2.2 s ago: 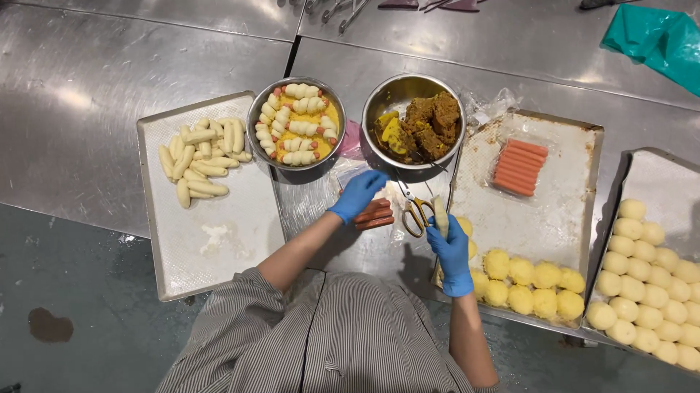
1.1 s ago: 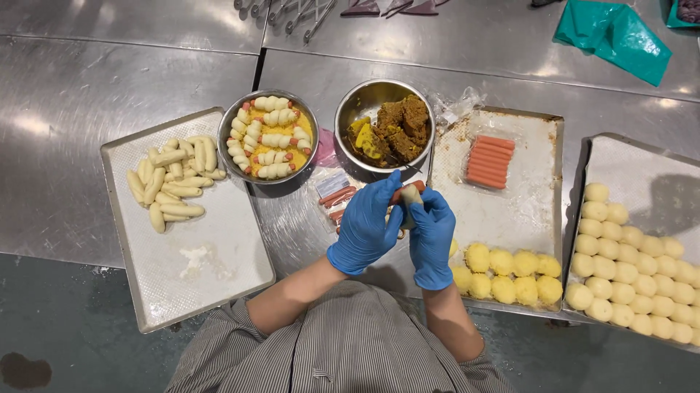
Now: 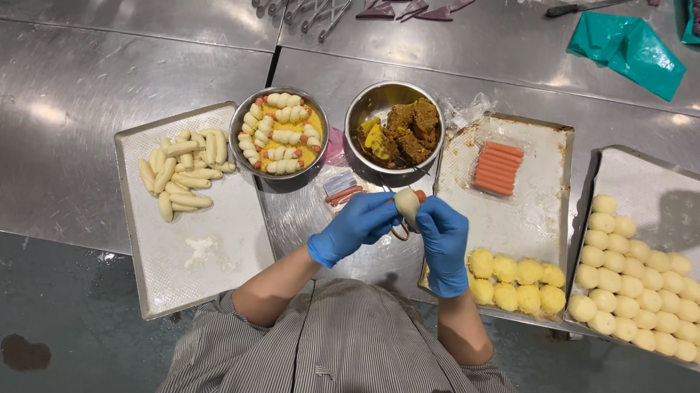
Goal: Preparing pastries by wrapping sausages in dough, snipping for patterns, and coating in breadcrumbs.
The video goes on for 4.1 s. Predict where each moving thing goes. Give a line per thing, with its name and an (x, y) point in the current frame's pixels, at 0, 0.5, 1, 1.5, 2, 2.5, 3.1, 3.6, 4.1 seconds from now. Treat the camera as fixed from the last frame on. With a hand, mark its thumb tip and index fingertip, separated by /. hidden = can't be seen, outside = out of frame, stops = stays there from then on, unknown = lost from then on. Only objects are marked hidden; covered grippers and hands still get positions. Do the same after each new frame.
dough strip: (407, 206) (396, 218) (380, 221) (385, 238) (374, 205) (374, 208) (381, 202) (397, 247) (379, 234)
sausage: (405, 200) (393, 205) (375, 202) (383, 262) (377, 192) (373, 203) (389, 195) (399, 240) (383, 232)
left hand: (397, 207)/(401, 223) (380, 198)/(377, 221) (367, 202)/(357, 221) (382, 263)/(360, 270) (363, 198)/(369, 213) (368, 222)/(360, 225) (364, 205)/(372, 215) (396, 241)/(381, 230) (381, 251)/(382, 256)
right hand: (419, 212)/(417, 220) (401, 244)/(401, 270) (393, 257)/(377, 236) (380, 216)/(373, 199) (366, 257)/(359, 259) (369, 229)/(373, 211) (383, 230)/(376, 252) (404, 223)/(393, 224) (408, 225)/(411, 217)

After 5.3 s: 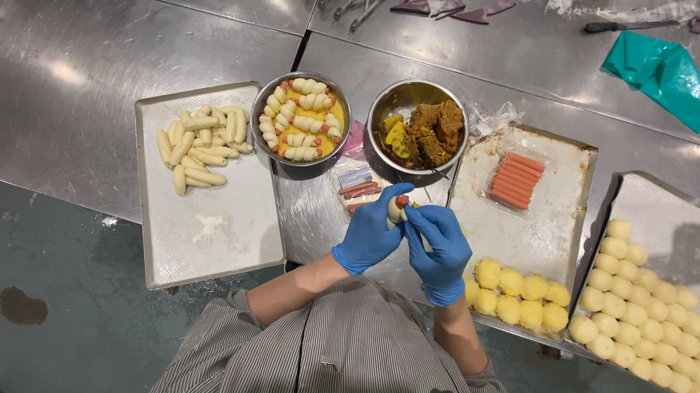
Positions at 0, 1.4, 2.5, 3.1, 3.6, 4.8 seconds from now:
steel bowl of breadcrumbs: (301, 119) (301, 119) (301, 119) (319, 136) (326, 197) (327, 192)
dough strip: (396, 212) (392, 210) (316, 198) (324, 171) (324, 171) hidden
sausage: (398, 207) (393, 207) (317, 200) (324, 171) (324, 171) hidden
left hand: (408, 218)/(408, 186) (401, 217)/(395, 198) (299, 179)/(314, 184) (304, 175)/(301, 177) (307, 233)/(309, 235) (330, 214)/(319, 188)
right hand: (407, 220)/(410, 208) (388, 218)/(403, 207) (335, 193)/(331, 182) (350, 172)/(359, 174) (362, 231)/(359, 244) (321, 175)/(326, 151)

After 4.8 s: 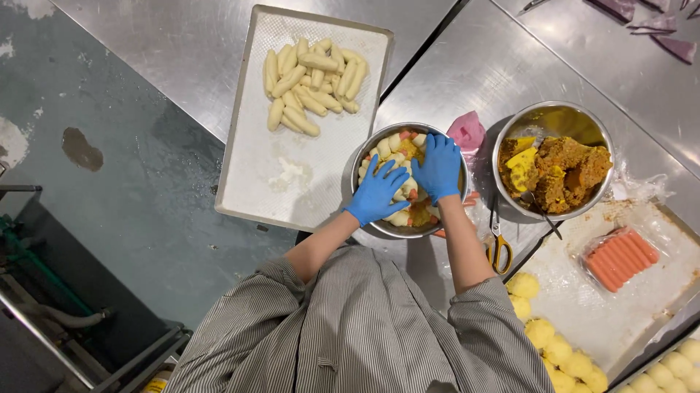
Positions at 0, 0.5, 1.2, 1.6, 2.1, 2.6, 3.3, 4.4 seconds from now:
dough-wrapped sausage: hidden hidden hidden (446, 165) (421, 152) (339, 207) (342, 222) (343, 238)
left hand: (408, 204)/(406, 173) (409, 203)/(405, 172) (409, 198)/(405, 169) (428, 179)/(418, 146) (419, 142)/(407, 117) (350, 197)/(336, 189) (352, 208)/(339, 199) (438, 168)/(426, 140)
right hand: (412, 159)/(429, 135) (412, 163)/(425, 151) (411, 148)/(426, 153) (427, 153)/(432, 146) (429, 190)/(447, 183) (432, 170)/(449, 151) (420, 161)/(434, 158) (449, 154)/(450, 140)

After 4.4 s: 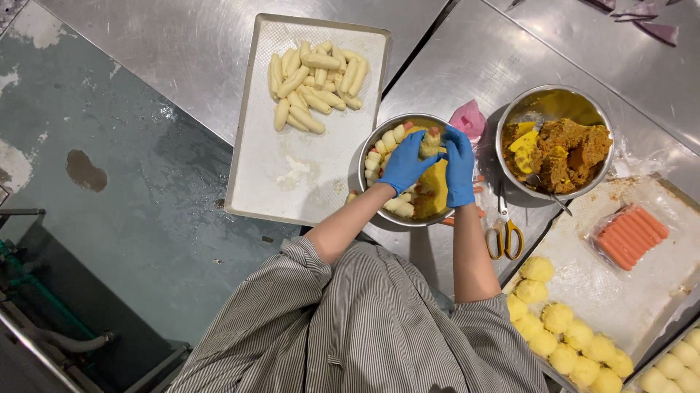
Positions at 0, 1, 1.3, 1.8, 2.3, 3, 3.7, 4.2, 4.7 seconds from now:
dough-wrapped sausage: (431, 143) (336, 203) (337, 209) (332, 206) stops
dough-wrapped sausage: hidden (426, 155) (427, 159) (429, 149) (371, 129) (320, 202) (316, 206) stops
dough-wrapped sausage: hidden hidden hidden hidden hidden (422, 162) (420, 159) (419, 146) (299, 178)
left hand: (437, 158)/(424, 130) (341, 208)/(330, 197) (338, 211)/(332, 202) (403, 166)/(400, 140) (378, 139)/(367, 118) (326, 200)/(317, 191) (403, 160)/(401, 146) (418, 162)/(422, 135) (306, 184)/(293, 177)
right hand: (447, 143)/(448, 129) (413, 163)/(430, 143) (416, 159)/(432, 147) (418, 159)/(427, 139) (390, 194)/(390, 175) (413, 169)/(425, 151) (416, 165)/(426, 152) (401, 198)/(413, 174) (404, 178)/(430, 147)

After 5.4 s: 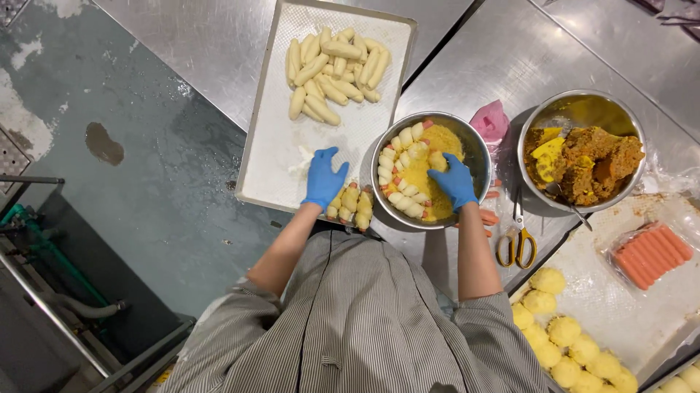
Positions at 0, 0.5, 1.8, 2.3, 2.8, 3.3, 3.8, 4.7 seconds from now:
dough-wrapped sausage: (437, 162) (443, 155) (302, 186) stops
dough-wrapped sausage: hidden hidden (434, 159) (433, 159) (413, 175) (436, 160) (432, 147) (291, 179)
dough-wrapped sausage: hidden hidden (406, 199) (406, 199) (406, 199) (406, 199) (406, 199) (440, 156)
left hand: (346, 165)/(336, 149) (440, 167)/(434, 143) (303, 194)/(300, 182) (290, 169)/(284, 160) (339, 154)/(341, 146) (398, 163)/(399, 153) (437, 162)/(425, 136) (305, 184)/(286, 161)
right hand: (429, 172)/(445, 154) (444, 163)/(447, 150) (426, 172)/(444, 151) (423, 161)/(442, 147) (406, 183)/(421, 168) (432, 168)/(452, 149) (446, 160)/(445, 149) (418, 177)/(451, 146)

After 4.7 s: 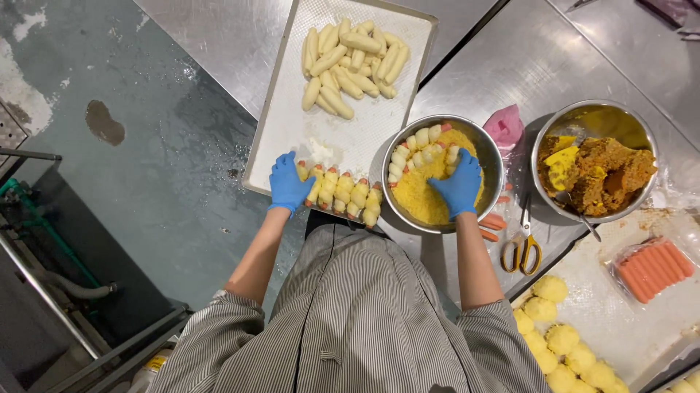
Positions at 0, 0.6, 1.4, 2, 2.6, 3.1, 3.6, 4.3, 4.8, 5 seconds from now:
dough-wrapped sausage: (452, 157) (442, 168) (449, 175) (449, 178) (462, 172) (469, 174) (312, 125) (280, 167) (285, 175) (285, 175)
dough-wrapped sausage: hidden hidden hidden hidden hidden hidden (423, 153) (424, 150) (449, 153) (435, 166)
left hand: (314, 180)/(296, 156) (424, 197)/(431, 166) (424, 198)/(429, 168) (431, 192)/(444, 172) (435, 182)/(437, 168) (463, 182)/(469, 160) (320, 135)/(309, 121) (291, 161)/(281, 147) (355, 147)/(353, 128) (384, 149)/(384, 130)
right hand: (429, 178)/(464, 148) (436, 177)/(455, 156) (436, 183)/(462, 159) (445, 197)/(466, 160) (447, 177)/(458, 165) (480, 170)/(488, 156) (420, 207)/(455, 162) (408, 152)/(438, 144) (427, 167)/(466, 146) (436, 175)/(453, 152)

